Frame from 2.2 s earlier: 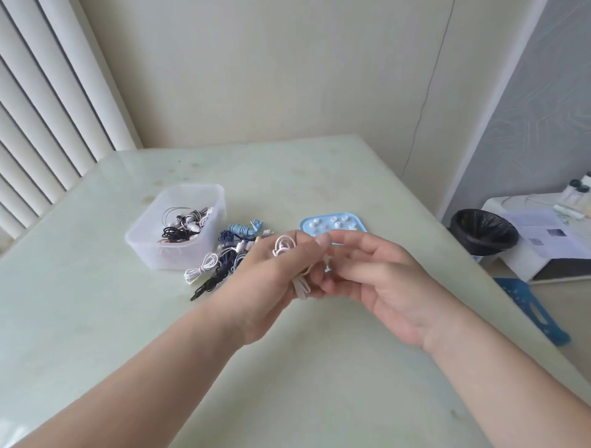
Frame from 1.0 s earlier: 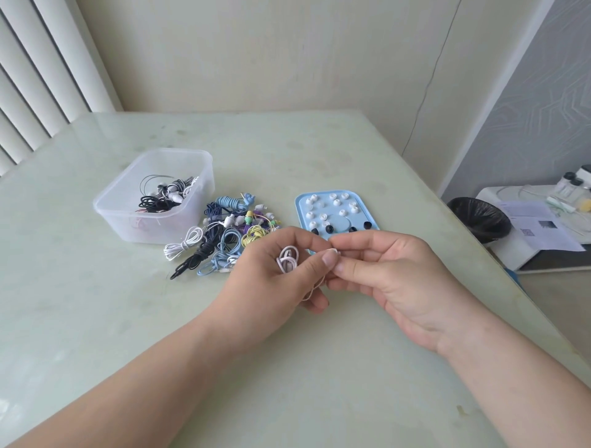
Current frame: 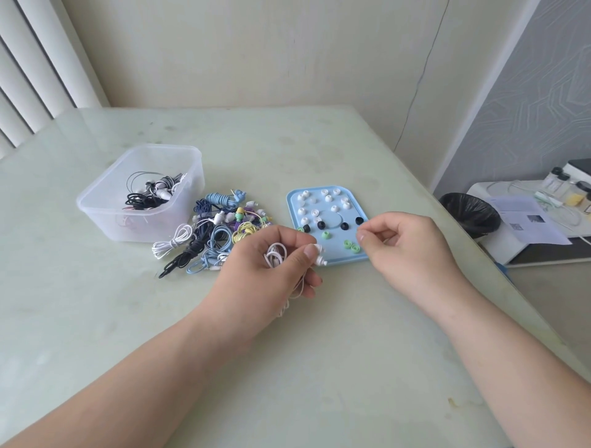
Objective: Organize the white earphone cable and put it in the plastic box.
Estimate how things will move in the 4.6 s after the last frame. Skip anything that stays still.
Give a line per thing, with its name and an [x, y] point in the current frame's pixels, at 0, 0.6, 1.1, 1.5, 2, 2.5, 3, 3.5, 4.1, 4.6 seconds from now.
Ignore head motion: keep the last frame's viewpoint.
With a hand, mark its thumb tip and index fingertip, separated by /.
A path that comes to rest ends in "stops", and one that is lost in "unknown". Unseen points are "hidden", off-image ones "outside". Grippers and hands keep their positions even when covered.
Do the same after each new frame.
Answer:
white earphones: [281, 259] [271, 250] [269, 249] [271, 250] [272, 249] [271, 250] [269, 249] [264, 245] [250, 245] [260, 251]
white ear tip: [316, 213] [312, 213] [316, 202] [312, 233] [316, 234] [313, 235] [312, 232] [303, 222] hidden hidden
left hand: [311, 247]/[310, 254] [302, 236]/[302, 246] [300, 233]/[301, 239] [300, 232]/[303, 239] [303, 232]/[306, 237] [301, 234]/[304, 239] [300, 233]/[303, 238] [300, 234]/[298, 223] [276, 217]/[278, 206] [283, 215]/[287, 208]
right hand: [363, 234]/[358, 237] [314, 214]/[319, 218] [324, 204]/[322, 205] [317, 241]/[316, 232] [322, 246]/[318, 238] [318, 248]/[316, 243] [326, 238]/[319, 233] [328, 224]/[322, 224] [306, 216]/[311, 220] [312, 217]/[311, 214]

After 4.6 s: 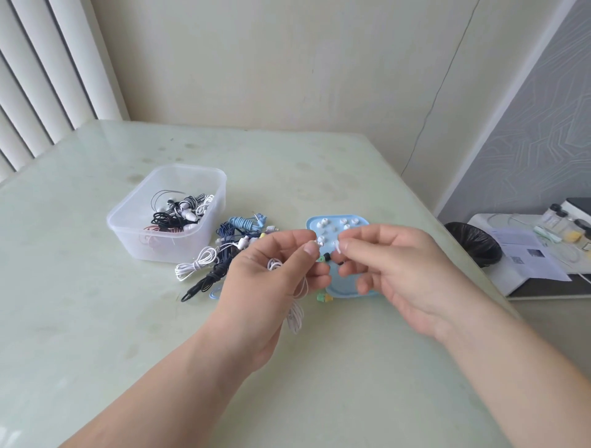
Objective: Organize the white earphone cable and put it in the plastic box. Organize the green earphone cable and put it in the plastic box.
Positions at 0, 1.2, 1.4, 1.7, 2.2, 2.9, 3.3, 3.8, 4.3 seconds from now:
white earphones: [288, 282] [302, 291] [301, 290] [298, 288] [306, 291] [305, 285] [305, 261] [256, 203] hidden
white ear tip: [339, 247] [348, 268] [343, 268] [340, 266] [346, 271] [337, 249] [334, 242] hidden hidden
left hand: [314, 248]/[317, 241] [336, 275]/[338, 268] [336, 273]/[336, 271] [335, 272]/[333, 268] [339, 277]/[336, 257] [328, 260]/[329, 243] [326, 249]/[322, 228] [259, 198]/[257, 182] [172, 187]/[174, 187]
right hand: [340, 250]/[338, 246] [352, 283]/[346, 269] [347, 281]/[344, 268] [349, 273]/[344, 268] [354, 274]/[346, 269] [347, 273]/[336, 270] [326, 287]/[318, 271] [301, 205]/[295, 216] [252, 206]/[251, 207]

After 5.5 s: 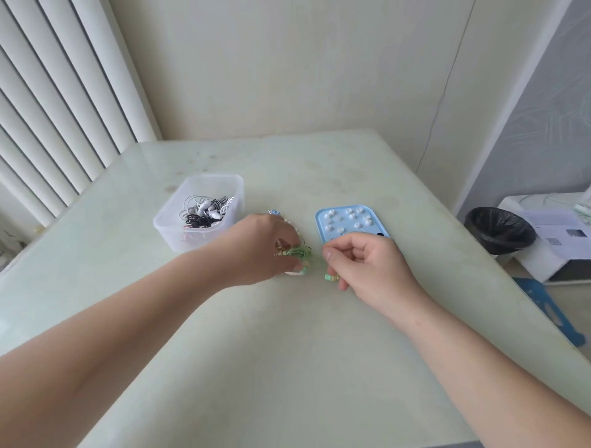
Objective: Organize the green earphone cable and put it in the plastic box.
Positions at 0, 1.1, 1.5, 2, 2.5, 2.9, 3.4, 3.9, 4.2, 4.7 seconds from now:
green earphones: [300, 256] [320, 271] [346, 295] [327, 304] [330, 314] [320, 301] [322, 296] stops
left hand: [302, 259]/[297, 250] [338, 283]/[335, 262] [356, 253]/[360, 258] [337, 262]/[349, 252] [338, 259]/[339, 263] [328, 248]/[333, 249] [335, 244]/[335, 239] [328, 249]/[333, 249] stops
right hand: [330, 252]/[325, 256] [359, 231]/[356, 236] [355, 237]/[353, 243] [358, 257]/[343, 254] [360, 252]/[354, 243] [368, 247]/[357, 242] [352, 264]/[350, 260] [337, 253]/[341, 256] [350, 243]/[349, 248] [353, 240]/[351, 247]

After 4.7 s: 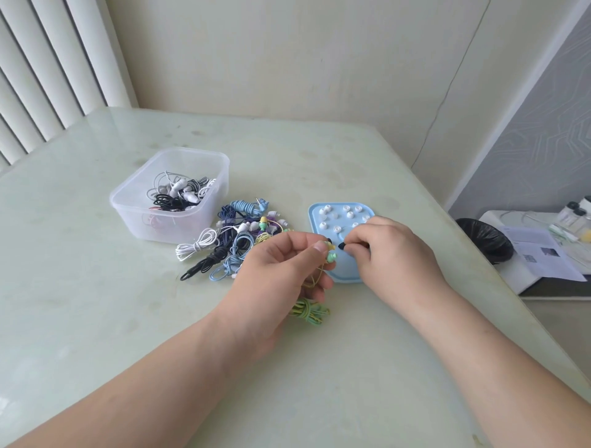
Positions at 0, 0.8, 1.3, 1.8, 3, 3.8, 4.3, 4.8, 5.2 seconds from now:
green earphones: [311, 308] [313, 311] [314, 311] [315, 311] [315, 311] [309, 313] [309, 309] [304, 306] [301, 300]
green ear tip: hidden [347, 249] [347, 252] [345, 252] [340, 250] [343, 258] [334, 249] hidden hidden
green ear tip: hidden hidden hidden hidden hidden hidden [373, 264] [362, 260] [352, 256]
left hand: [323, 249]/[328, 254] [329, 259]/[328, 262] [330, 257]/[331, 261] [329, 255]/[329, 260] [329, 255]/[329, 259] [332, 261]/[334, 266] [325, 253]/[325, 254] [308, 239]/[309, 234] [302, 232]/[302, 229]
right hand: [352, 242]/[350, 250] [349, 264]/[344, 252] [347, 266]/[344, 255] [346, 265]/[342, 254] [344, 262]/[346, 257] [351, 267]/[347, 255] [390, 238]/[386, 229] [355, 242]/[351, 239] [329, 243]/[321, 247]

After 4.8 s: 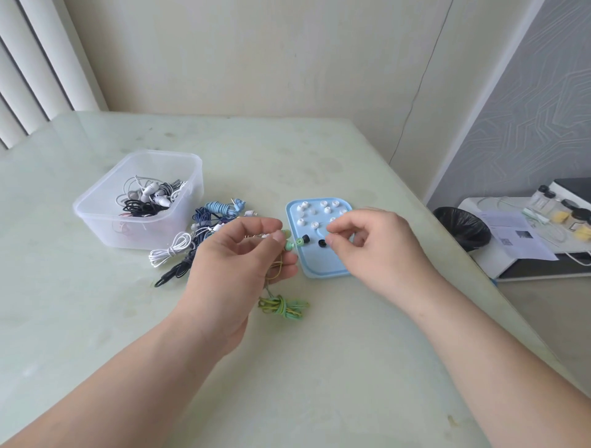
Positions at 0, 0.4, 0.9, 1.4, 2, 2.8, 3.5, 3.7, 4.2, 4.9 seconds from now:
green earphones: [282, 303] [276, 297] [284, 300] [287, 303] [286, 304] [286, 302] [284, 306] [281, 309] [282, 306] [296, 255]
green ear tip: [337, 253] [327, 250] [314, 246] [320, 245] [317, 248] [308, 244] [312, 253] [311, 258] [310, 253] [278, 213]
left hand: [282, 236]/[283, 231] [276, 230]/[276, 226] [293, 248]/[287, 232] [307, 258]/[299, 236] [307, 261]/[297, 238] [300, 252]/[291, 236] [303, 255]/[298, 237] [302, 259]/[301, 244] [303, 255]/[306, 239] [276, 225]/[270, 206]
right hand: [331, 236]/[326, 233] [306, 239]/[299, 243] [319, 250]/[319, 235] [324, 256]/[325, 242] [322, 258]/[320, 246] [317, 249]/[312, 245] [320, 257]/[315, 249] [320, 259]/[312, 252] [321, 256]/[313, 248] [285, 277]/[294, 266]

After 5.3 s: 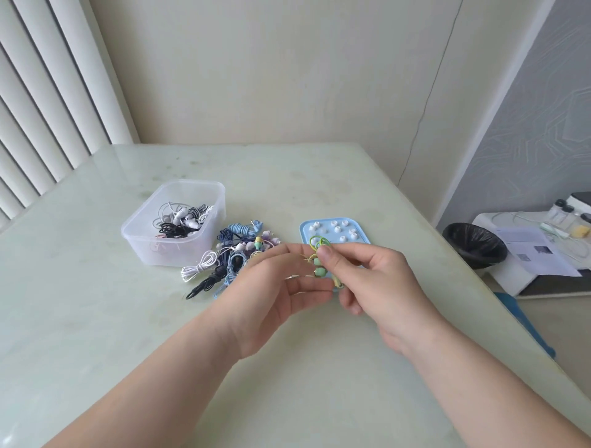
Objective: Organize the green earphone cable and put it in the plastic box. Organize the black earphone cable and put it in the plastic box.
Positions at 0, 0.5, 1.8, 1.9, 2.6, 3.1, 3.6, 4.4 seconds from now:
green earphones: [321, 259] [214, 183] [197, 197] stops
black earphones: [207, 283] [207, 283] [214, 256] [211, 246] [223, 200] [230, 216] [229, 234] [224, 243]
white cable bundle with tan band: hidden [254, 285] [254, 285] [246, 280] [222, 281] stops
light blue earphones: [233, 268] [233, 268] [221, 284] [216, 268] [231, 275] [231, 275] [231, 275] [241, 292]
left hand: [308, 271]/[320, 262] [225, 189]/[226, 191] [213, 266]/[223, 263] [206, 253]/[209, 252] [252, 209]/[214, 231] [230, 219]/[263, 220] [242, 243]/[242, 250] [240, 244]/[238, 263]
right hand: [322, 248]/[316, 253] [273, 199]/[265, 206] [264, 255]/[260, 260] [268, 254]/[261, 260] [265, 250]/[269, 234] [264, 266]/[265, 239] [268, 267]/[270, 269] [272, 267]/[264, 258]

